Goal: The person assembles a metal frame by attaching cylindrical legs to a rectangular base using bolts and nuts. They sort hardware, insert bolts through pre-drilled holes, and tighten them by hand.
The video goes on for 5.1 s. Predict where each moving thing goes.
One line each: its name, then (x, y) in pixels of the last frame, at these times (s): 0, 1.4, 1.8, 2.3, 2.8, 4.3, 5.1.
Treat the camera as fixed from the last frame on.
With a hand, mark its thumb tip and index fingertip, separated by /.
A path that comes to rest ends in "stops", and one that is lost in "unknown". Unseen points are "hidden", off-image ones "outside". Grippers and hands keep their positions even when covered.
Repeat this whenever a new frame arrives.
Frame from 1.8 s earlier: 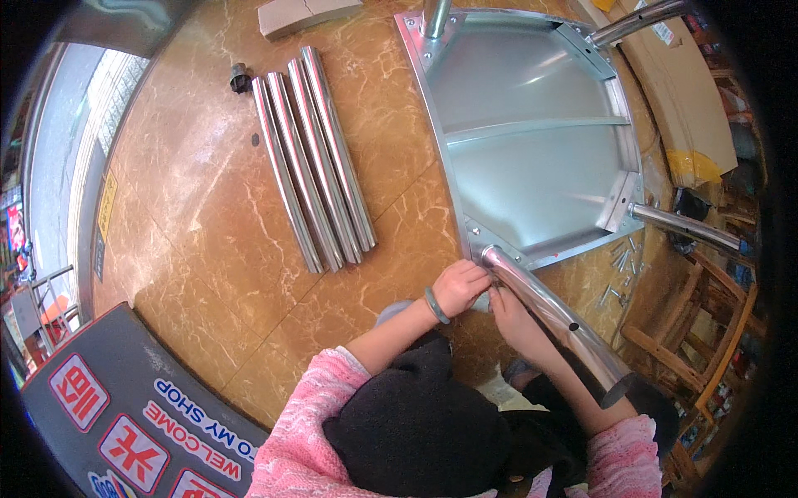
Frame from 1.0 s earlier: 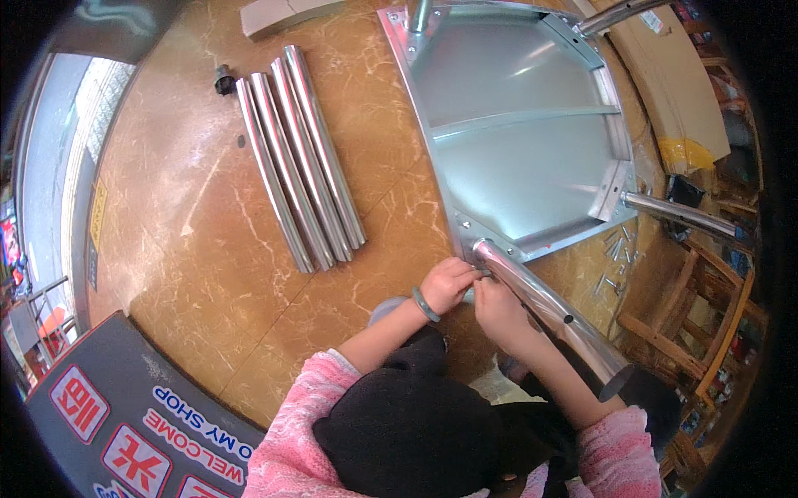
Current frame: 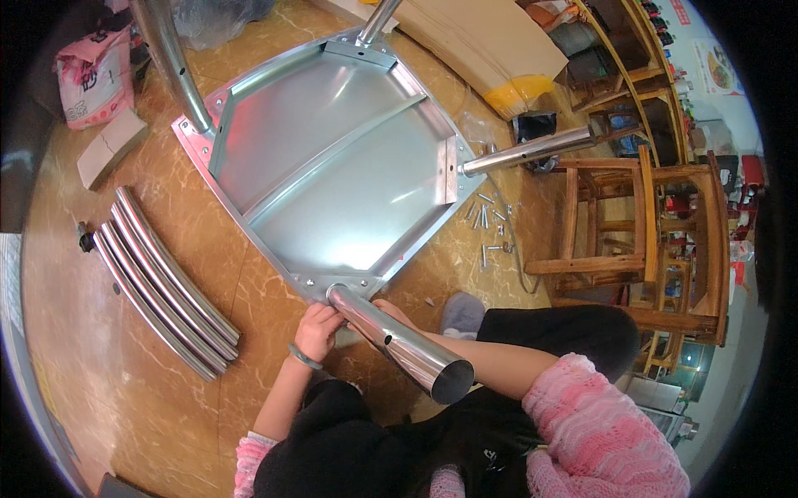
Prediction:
left hand: (332, 327)/(345, 314) (339, 326)/(352, 316) (344, 324)/(353, 314) (339, 326)/(339, 315) (339, 322)/(347, 309) (349, 324)/(354, 314) (328, 315)/(332, 302)
right hand: (360, 316)/(357, 316) (367, 320)/(371, 319) (368, 318)/(373, 317) (341, 322)/(352, 329) (367, 323)/(362, 307) (358, 317)/(352, 328) (372, 321)/(376, 322)

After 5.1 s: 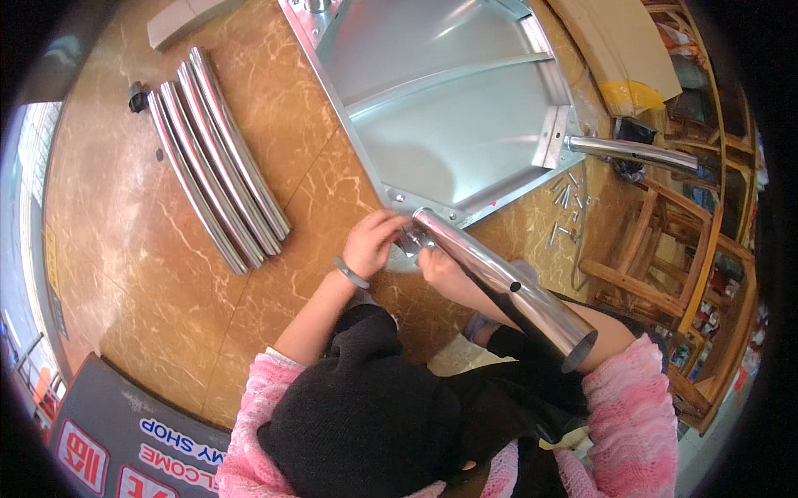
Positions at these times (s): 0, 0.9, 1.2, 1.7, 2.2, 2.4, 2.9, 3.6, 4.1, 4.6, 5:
black plastic foot cap: (137, 97) (137, 97) (137, 97) (137, 97) (137, 97) (137, 97) (137, 97) (137, 97) (137, 97) (137, 97) (109, 95)
left hand: (396, 236)/(407, 223) (400, 252)/(403, 238) (407, 262)/(414, 246) (402, 259)/(411, 243) (399, 250)/(416, 238) (397, 249)/(414, 238) (401, 248)/(409, 233) (402, 251)/(407, 240) (293, 204)/(289, 206) (144, 110)/(133, 108) (111, 99)/(104, 102)
right hand: (440, 258)/(443, 260) (428, 240)/(418, 261) (418, 258)/(417, 274) (414, 256)/(411, 276) (428, 252)/(440, 237) (426, 245)/(429, 231) (417, 255)/(419, 235) (405, 262)/(407, 255) (524, 268)/(526, 264) (589, 213)/(592, 215) (583, 200)/(586, 209)

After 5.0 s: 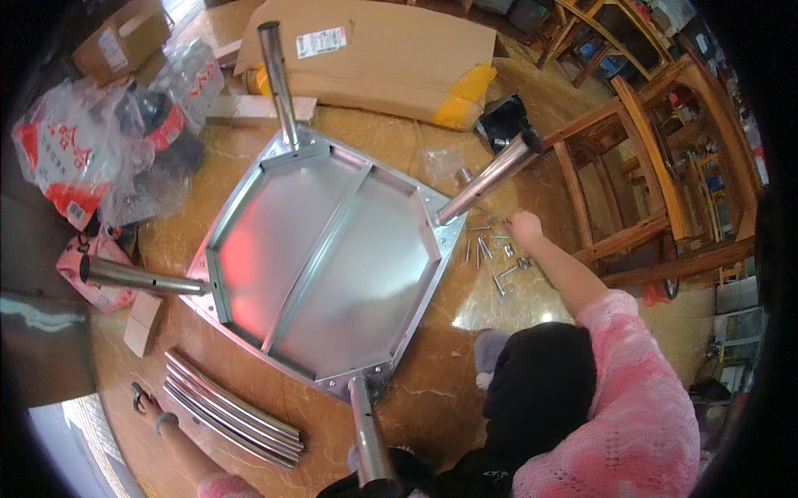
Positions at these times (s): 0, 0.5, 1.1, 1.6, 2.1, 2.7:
black plastic foot cap: (138, 395) (116, 459) outside outside outside (383, 494)
left hand: (139, 391)/(135, 392) (110, 469)/(101, 443) outside outside/(351, 497) (396, 491)/(344, 487) (404, 480)/(369, 480)
right hand: (506, 226)/(516, 228) (494, 207)/(498, 209) (499, 182)/(499, 178) (500, 186)/(499, 176) (481, 179)/(482, 166) (503, 167)/(500, 159)

